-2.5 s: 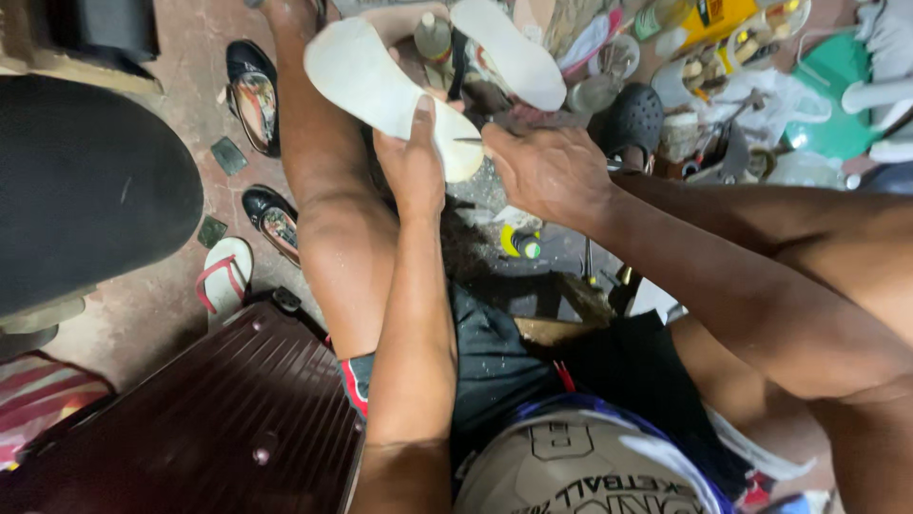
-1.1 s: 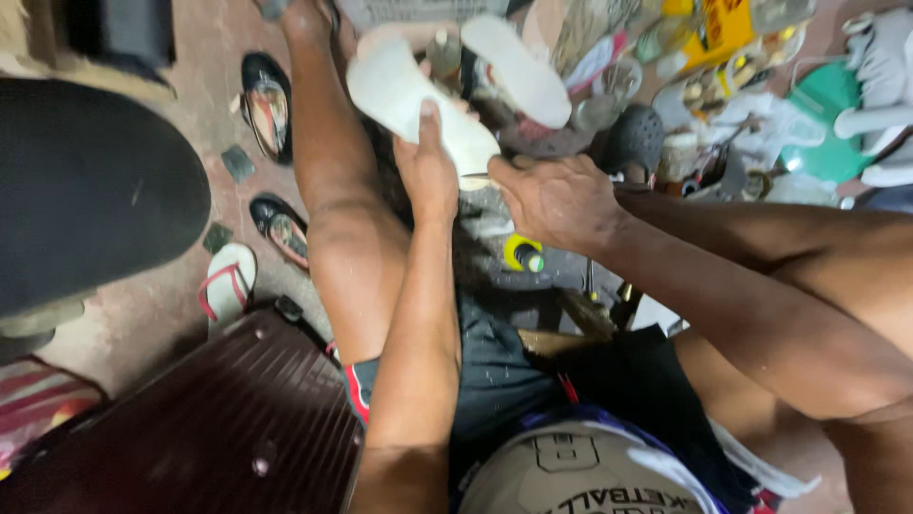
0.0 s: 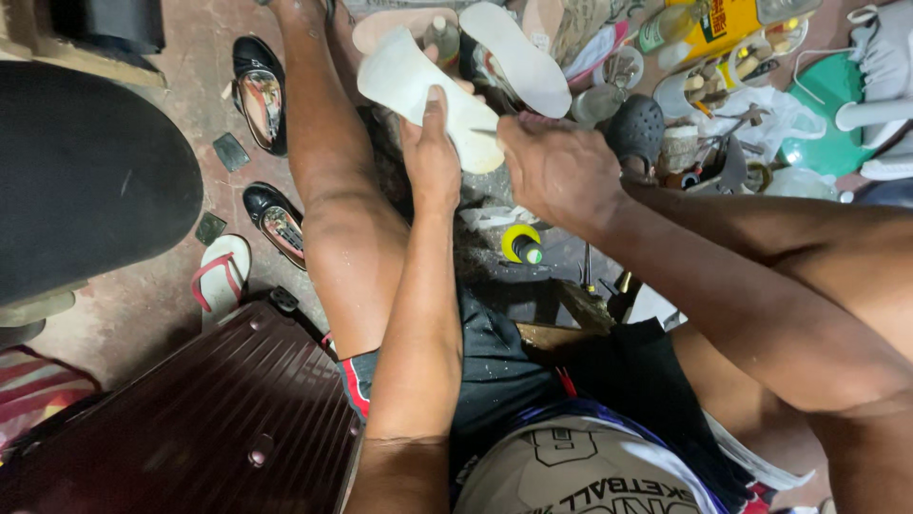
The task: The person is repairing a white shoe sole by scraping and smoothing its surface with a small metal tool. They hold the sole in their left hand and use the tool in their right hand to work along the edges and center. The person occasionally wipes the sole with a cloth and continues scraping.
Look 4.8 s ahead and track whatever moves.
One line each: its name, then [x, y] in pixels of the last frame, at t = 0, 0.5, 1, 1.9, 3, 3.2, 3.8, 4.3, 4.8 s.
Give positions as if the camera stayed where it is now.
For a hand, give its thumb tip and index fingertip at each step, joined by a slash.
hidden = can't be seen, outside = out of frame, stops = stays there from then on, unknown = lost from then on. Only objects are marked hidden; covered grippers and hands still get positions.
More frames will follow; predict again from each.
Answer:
white shoe sole: [425, 97] [414, 102] [393, 113] [385, 115] [392, 97] [393, 107] [396, 102] [394, 102] [403, 100]
small metal knife: [491, 134] [495, 161] [501, 137] [494, 151] [486, 140] [487, 147] [490, 143] [487, 146] [487, 135]
left hand: [435, 91]/[432, 55] [432, 94]/[408, 61] [447, 110]/[387, 65] [438, 114]/[385, 76] [450, 114]/[410, 65] [448, 115]/[405, 68] [450, 115]/[413, 67] [446, 118]/[411, 70] [455, 121]/[426, 68]
right hand: [508, 153]/[511, 139] [509, 167]/[509, 162] [520, 151]/[519, 128] [510, 169]/[517, 158] [505, 158]/[512, 148] stops

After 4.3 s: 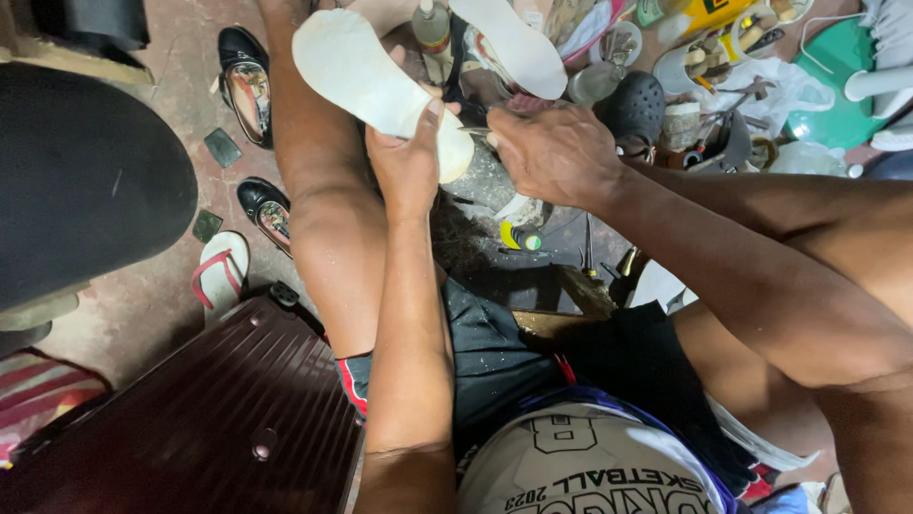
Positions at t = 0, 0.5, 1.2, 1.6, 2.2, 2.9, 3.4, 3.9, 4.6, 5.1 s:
white shoe sole: [382, 90] [392, 87] [382, 80] [379, 84] [381, 116] [400, 153] [455, 148] [446, 160] [444, 161] [443, 166]
small metal knife: [479, 131] [479, 120] [477, 137] [479, 162] [492, 104] [471, 79] [467, 77] [479, 132] [483, 152] [483, 140]
left hand: [437, 104]/[399, 56] [446, 107]/[414, 53] [437, 105]/[414, 53] [432, 100]/[406, 52] [391, 115]/[373, 75] [422, 171]/[429, 187] [447, 132]/[443, 114] [446, 126]/[437, 116] [452, 121]/[444, 102] [447, 128]/[440, 111]
right hand: [501, 144]/[509, 133] [495, 135]/[504, 131] [502, 150]/[502, 132] [502, 174]/[507, 163] [477, 138]/[480, 131] [463, 112]/[455, 104] [457, 115]/[450, 101] [499, 142]/[511, 131] [499, 161]/[512, 151] [500, 154]/[508, 148]

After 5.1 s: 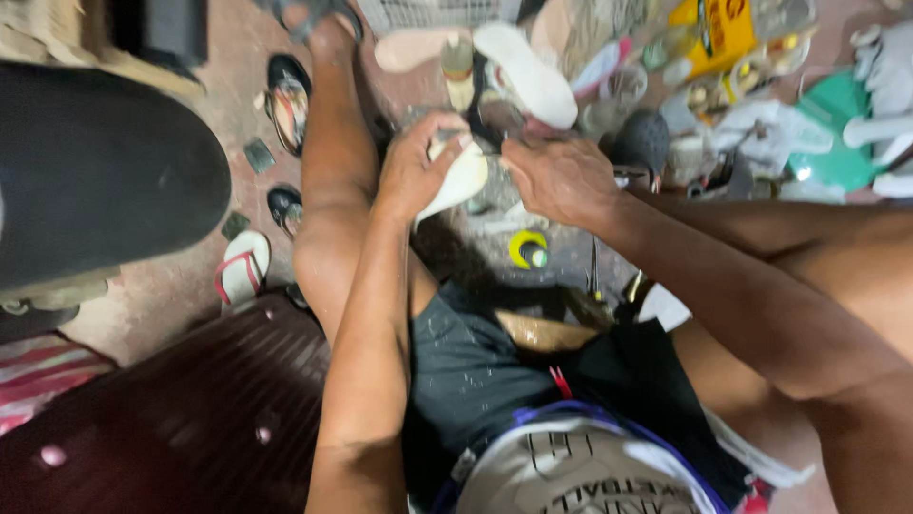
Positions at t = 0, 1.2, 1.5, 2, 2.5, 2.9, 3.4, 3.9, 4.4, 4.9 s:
small metal knife: [496, 156] [487, 159] [489, 171] [493, 173] [494, 148] [491, 153] [491, 157] [490, 149] [492, 154] [492, 186]
left hand: [464, 143]/[459, 128] [468, 146]/[466, 137] [467, 146]/[466, 139] [469, 145]/[467, 133] [465, 141]/[474, 133] [467, 142]/[475, 133] [465, 148]/[475, 138] [463, 150]/[472, 139] [465, 145]/[475, 135] [462, 138]/[459, 118]
right hand: [511, 169]/[519, 164] [505, 172]/[514, 162] [508, 179]/[514, 171] [514, 185]/[519, 176] [511, 159]/[519, 148] [512, 167]/[517, 153] [508, 170]/[515, 162] [505, 171]/[510, 162] [505, 172]/[517, 165] [513, 199]/[521, 188]

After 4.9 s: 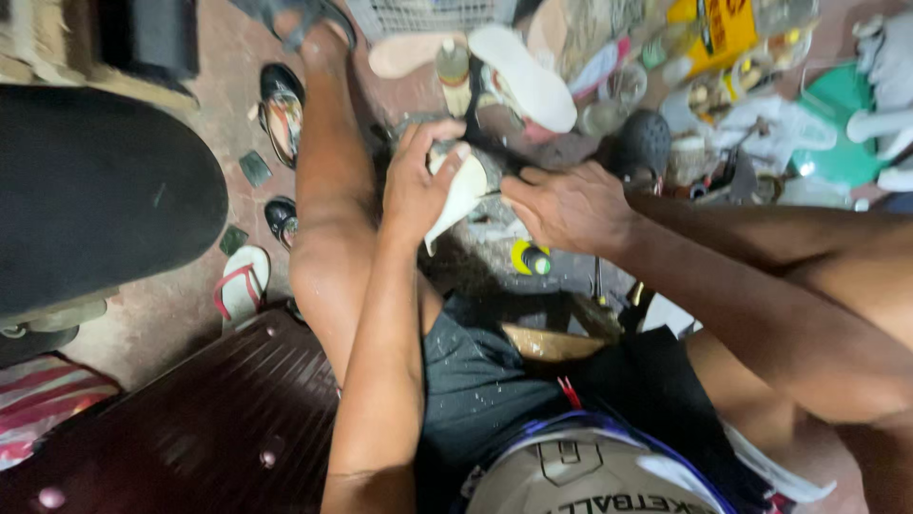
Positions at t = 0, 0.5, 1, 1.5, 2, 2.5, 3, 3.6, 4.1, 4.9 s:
small metal knife: [494, 196] [490, 167] [498, 148] [500, 150] [486, 153] [486, 157] [485, 162] [480, 167] [481, 189] [486, 167]
left hand: [461, 149]/[458, 128] [463, 152]/[459, 143] [443, 151]/[425, 139] [449, 142]/[435, 155] [459, 134]/[452, 132] [457, 141]/[450, 140] [455, 143]/[449, 142] [449, 148]/[449, 138] [450, 143]/[443, 143] [467, 146]/[463, 137]
right hand: [515, 209]/[523, 197] [510, 177]/[515, 172] [514, 170]/[519, 164] [521, 171]/[520, 151] [505, 166]/[511, 155] [509, 170]/[509, 158] [502, 176]/[503, 162] [502, 175]/[504, 169] [508, 192]/[510, 184] [509, 178]/[512, 170]

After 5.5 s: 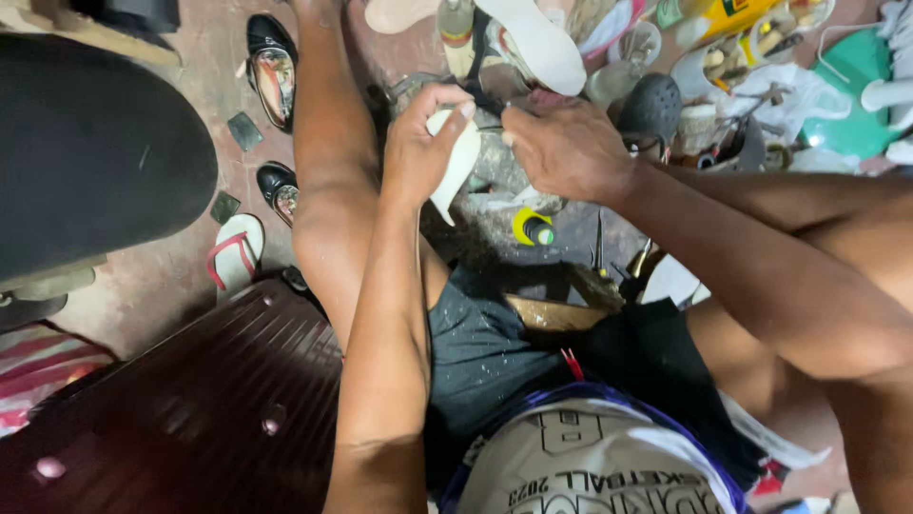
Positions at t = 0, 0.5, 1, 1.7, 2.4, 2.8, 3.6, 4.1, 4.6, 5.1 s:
small metal knife: [495, 130] [486, 140] [491, 137] [500, 132] [494, 145] [497, 158] [501, 158] [492, 140] [499, 164] [509, 124]
left hand: [467, 110]/[464, 102] [462, 110]/[460, 105] [466, 107]/[464, 103] [469, 116]/[447, 78] [477, 116]/[465, 98] [472, 119]/[458, 104] [474, 117]/[464, 98] [475, 115]/[465, 98] [477, 117]/[463, 95] [467, 105]/[453, 113]
right hand: [509, 136]/[517, 129] [520, 150]/[512, 137] [513, 151]/[512, 135] [513, 144]/[524, 130] [511, 159]/[520, 147] [514, 169]/[523, 157] [517, 168]/[527, 161] [516, 156]/[518, 145] [515, 173]/[525, 163] [495, 152]/[505, 150]

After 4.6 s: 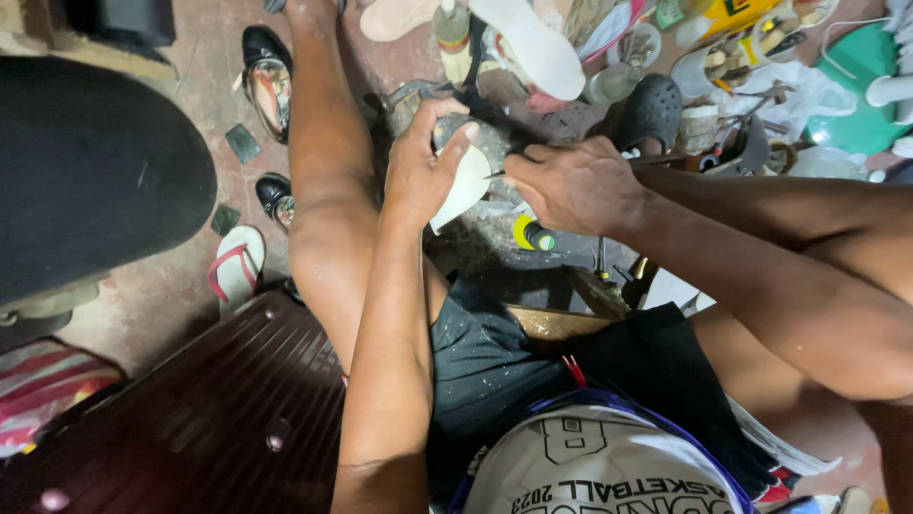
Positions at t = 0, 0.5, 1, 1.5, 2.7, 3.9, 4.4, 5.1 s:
white shoe sole: [466, 183] [471, 176] [464, 187] [465, 179] [464, 182] [467, 183] [417, 146] [419, 181]
small metal knife: [498, 174] [506, 134] [504, 131] [491, 135] [483, 139] hidden hidden hidden
left hand: [474, 128]/[460, 106] [464, 118]/[450, 126] [461, 158]/[449, 142] [457, 147]/[454, 138] [456, 148]/[454, 139] [446, 145]/[450, 133] [383, 60]/[378, 46] [390, 108]/[386, 94]
right hand: [514, 184]/[523, 173] [493, 163]/[503, 160] [518, 146]/[531, 144] [513, 141]/[518, 131] [501, 144]/[513, 134] [823, 46]/[821, 28] [760, 186]/[761, 189] [713, 200]/[705, 171]

